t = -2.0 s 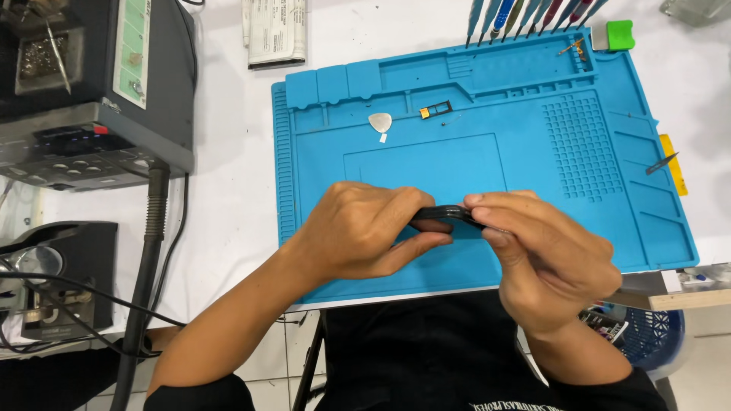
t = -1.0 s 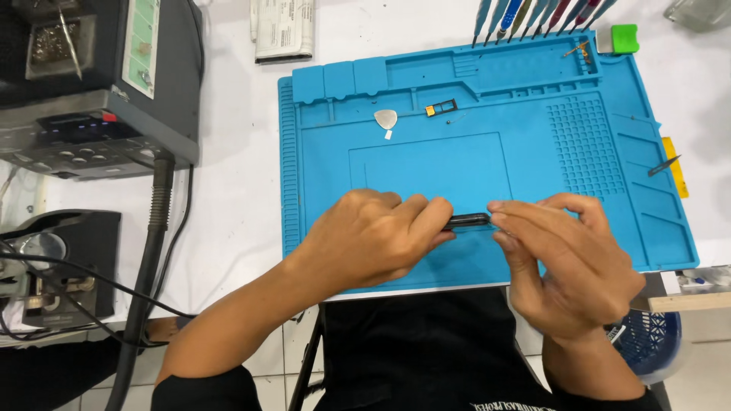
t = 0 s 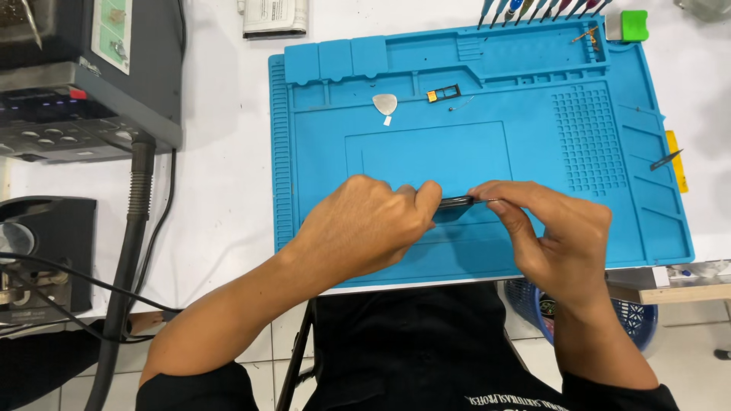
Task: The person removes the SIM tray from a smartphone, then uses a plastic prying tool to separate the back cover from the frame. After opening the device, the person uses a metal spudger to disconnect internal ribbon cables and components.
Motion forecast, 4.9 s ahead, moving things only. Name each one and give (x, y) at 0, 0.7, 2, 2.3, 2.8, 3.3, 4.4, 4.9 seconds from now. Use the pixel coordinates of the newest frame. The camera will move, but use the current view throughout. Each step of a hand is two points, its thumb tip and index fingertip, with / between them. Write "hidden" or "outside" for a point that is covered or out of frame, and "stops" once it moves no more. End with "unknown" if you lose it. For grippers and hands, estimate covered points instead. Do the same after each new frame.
black smartphone body: (450, 207) (451, 202) (451, 203) (449, 207) (449, 210) (447, 206) (440, 202) (437, 192)
silver prying pick: (484, 201) (468, 215) (465, 217) (478, 207) (479, 222) (452, 224) (445, 209) (468, 200)
left hand: (427, 219)/(403, 215) (394, 198)/(403, 219) (392, 201)/(405, 222) (382, 203)/(402, 220) (393, 203)/(403, 220) (390, 202)/(402, 226) (380, 206)/(401, 220) (430, 216)/(405, 188)
right hand: (493, 196)/(482, 196) (470, 216)/(475, 202) (470, 216)/(469, 206) (485, 196)/(474, 205) (479, 215)/(471, 213) (459, 227)/(461, 211) (483, 199)/(481, 220) (503, 195)/(486, 193)

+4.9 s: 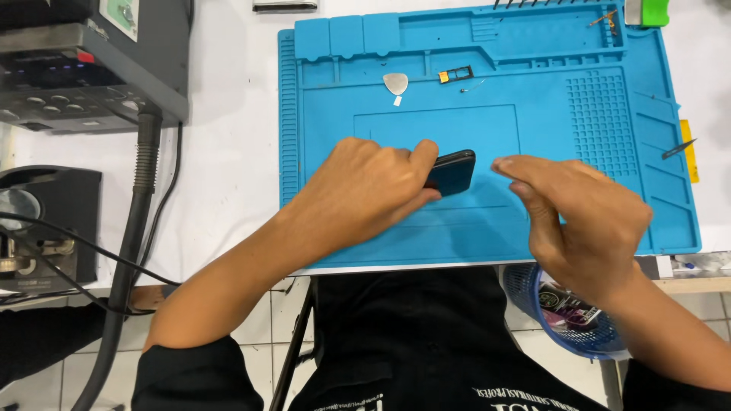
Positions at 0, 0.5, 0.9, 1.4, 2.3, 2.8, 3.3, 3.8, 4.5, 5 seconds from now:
black smartphone body: (445, 174) (461, 177) (460, 178) (459, 188) (463, 179) (423, 203) (408, 133) (402, 133) (405, 133) (409, 134)
silver prying pick: (478, 180) (504, 170) (501, 180) (502, 187) (495, 180) (498, 184) (517, 160) (473, 165) (465, 163) (474, 166)
left hand: (437, 197)/(413, 168) (453, 199)/(419, 175) (450, 194)/(416, 181) (451, 208)/(417, 180) (452, 204)/(420, 190) (370, 223)/(372, 204) (395, 87)/(380, 63) (374, 72)/(386, 82) (373, 81)/(385, 76) (373, 104)/(382, 99)
right hand: (514, 174)/(497, 172) (513, 172)/(502, 160) (507, 178)/(502, 158) (515, 187)/(503, 173) (503, 179)/(499, 166) (504, 182)/(498, 191) (517, 161)/(503, 160) (476, 166)/(475, 156) (469, 167)/(470, 165) (475, 161)/(473, 161)

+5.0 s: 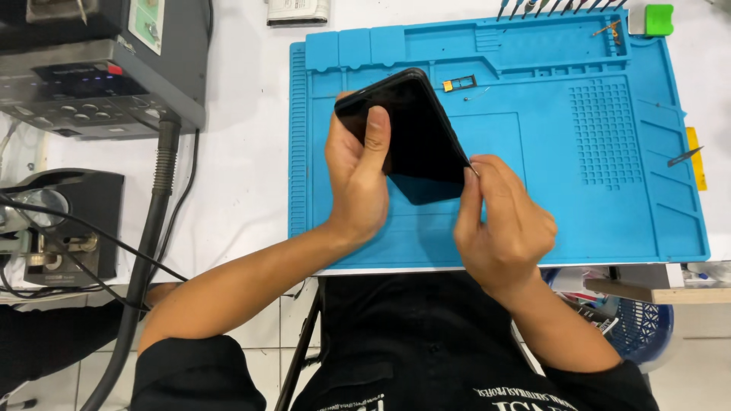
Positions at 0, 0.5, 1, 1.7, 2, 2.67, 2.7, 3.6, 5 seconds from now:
black smartphone body: (411, 139) (412, 145) (417, 143) (417, 148) (414, 150) (417, 152) (416, 151) (439, 180) (428, 188)
silver prying pick: (474, 170) (469, 167) (477, 172) (469, 163) (469, 167) (476, 183) (483, 189) (500, 169) (503, 171)
left hand: (377, 110)/(386, 107) (379, 109)/(390, 117) (387, 101)/(398, 110) (379, 125)/(394, 131) (376, 115)/(394, 126) (378, 96)/(396, 101) (375, 94)/(393, 98) (417, 125)/(428, 99) (430, 171)/(412, 136)
right hand: (475, 166)/(473, 165) (474, 162)/(474, 171) (477, 169)/(470, 173) (472, 158)/(465, 169) (468, 159)/(462, 175) (475, 180)/(471, 193) (480, 185)/(476, 195) (494, 165)/(492, 177) (504, 164)/(498, 174)

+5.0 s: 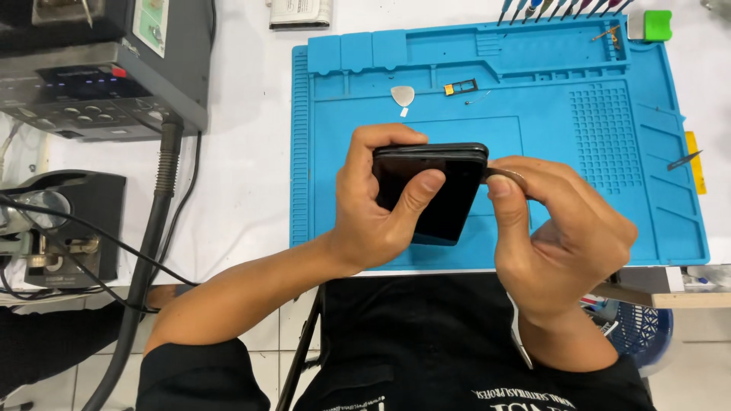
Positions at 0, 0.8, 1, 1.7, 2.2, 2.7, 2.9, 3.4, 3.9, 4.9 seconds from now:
black smartphone body: (429, 191) (421, 183) (419, 184) (427, 197) (438, 193) (439, 193) (434, 198) (429, 195) (407, 163) (445, 158)
silver prying pick: (504, 175) (513, 154) (505, 156) (490, 161) (488, 162) (490, 159) (488, 162) (483, 156) (502, 165) (506, 163)
left hand: (431, 175)/(414, 140) (449, 153)/(440, 132) (449, 153)/(445, 125) (457, 181)/(456, 136) (458, 228)/(464, 118) (466, 217)/(473, 129) (464, 213)/(468, 132) (461, 206)/(459, 130) (439, 133)/(419, 73) (466, 181)/(438, 60)
right hand: (505, 167)/(499, 178) (518, 152)/(509, 167) (512, 154)/(501, 163) (490, 163)/(484, 178) (481, 165)/(473, 183) (485, 158)/(473, 176) (483, 159)/(475, 178) (487, 150)/(480, 165) (505, 158)/(533, 161) (441, 220)/(440, 136)

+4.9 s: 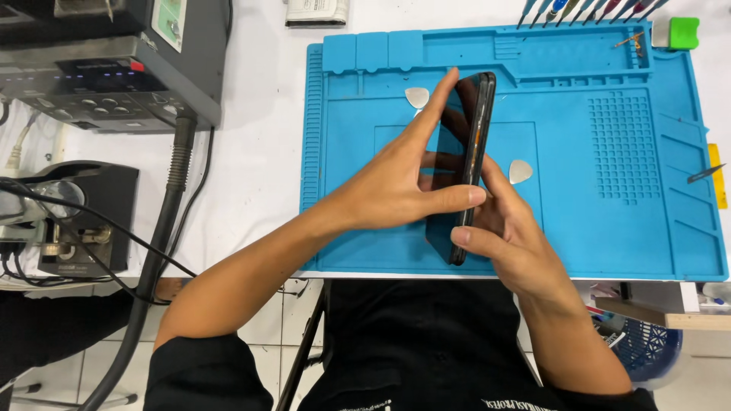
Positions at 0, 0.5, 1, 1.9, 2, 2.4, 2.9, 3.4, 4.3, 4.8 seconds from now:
black smartphone body: (459, 166) (458, 165) (458, 167) (457, 166) (451, 164) (442, 159) (427, 152) (420, 154) (425, 169) (425, 171)
black phone back cover: (479, 168) (476, 168) (477, 170) (478, 169) (479, 168) (483, 163) (493, 159) (493, 162) (490, 169) (490, 169)
left hand: (480, 191)/(456, 66) (474, 185)/(454, 72) (471, 187)/(455, 74) (471, 183)/(453, 72) (467, 179)/(451, 74) (455, 172)/(447, 73) (436, 136)/(448, 122) (436, 128)/(429, 124) (440, 153)/(437, 140) (443, 155)/(444, 148)
right hand: (452, 229)/(454, 142) (453, 226)/(446, 156) (458, 229)/(448, 162) (465, 228)/(445, 164) (472, 227)/(447, 169) (488, 218)/(459, 165) (492, 217)/(465, 164) (494, 209)/(466, 177) (512, 192)/(466, 144) (498, 151)/(454, 133)

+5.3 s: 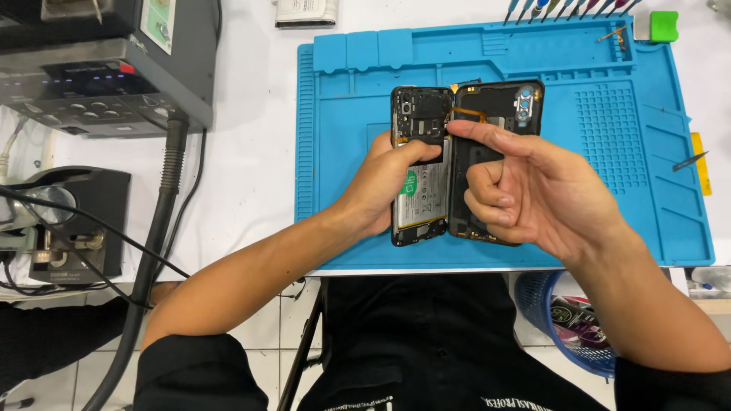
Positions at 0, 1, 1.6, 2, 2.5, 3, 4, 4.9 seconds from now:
black smartphone body: (420, 166) (417, 164) (417, 164) (417, 164) (412, 165) (413, 171) (398, 144) (412, 166)
black phone back cover: (493, 156) (493, 156) (493, 156) (493, 156) (493, 156) (478, 158) (471, 175) (476, 172)
left hand: (436, 148)/(434, 143) (431, 147)/(426, 141) (429, 148)/(426, 143) (427, 151)/(428, 140) (423, 148)/(441, 130) (427, 155)/(443, 137) (406, 112)/(403, 107) (423, 143)/(403, 97)
right hand: (495, 139)/(445, 126) (484, 140)/(441, 130) (489, 133)/(442, 126) (493, 129)/(445, 125) (522, 158)/(521, 142) (513, 180)/(518, 129) (514, 192)/(523, 153) (556, 157)/(575, 149)

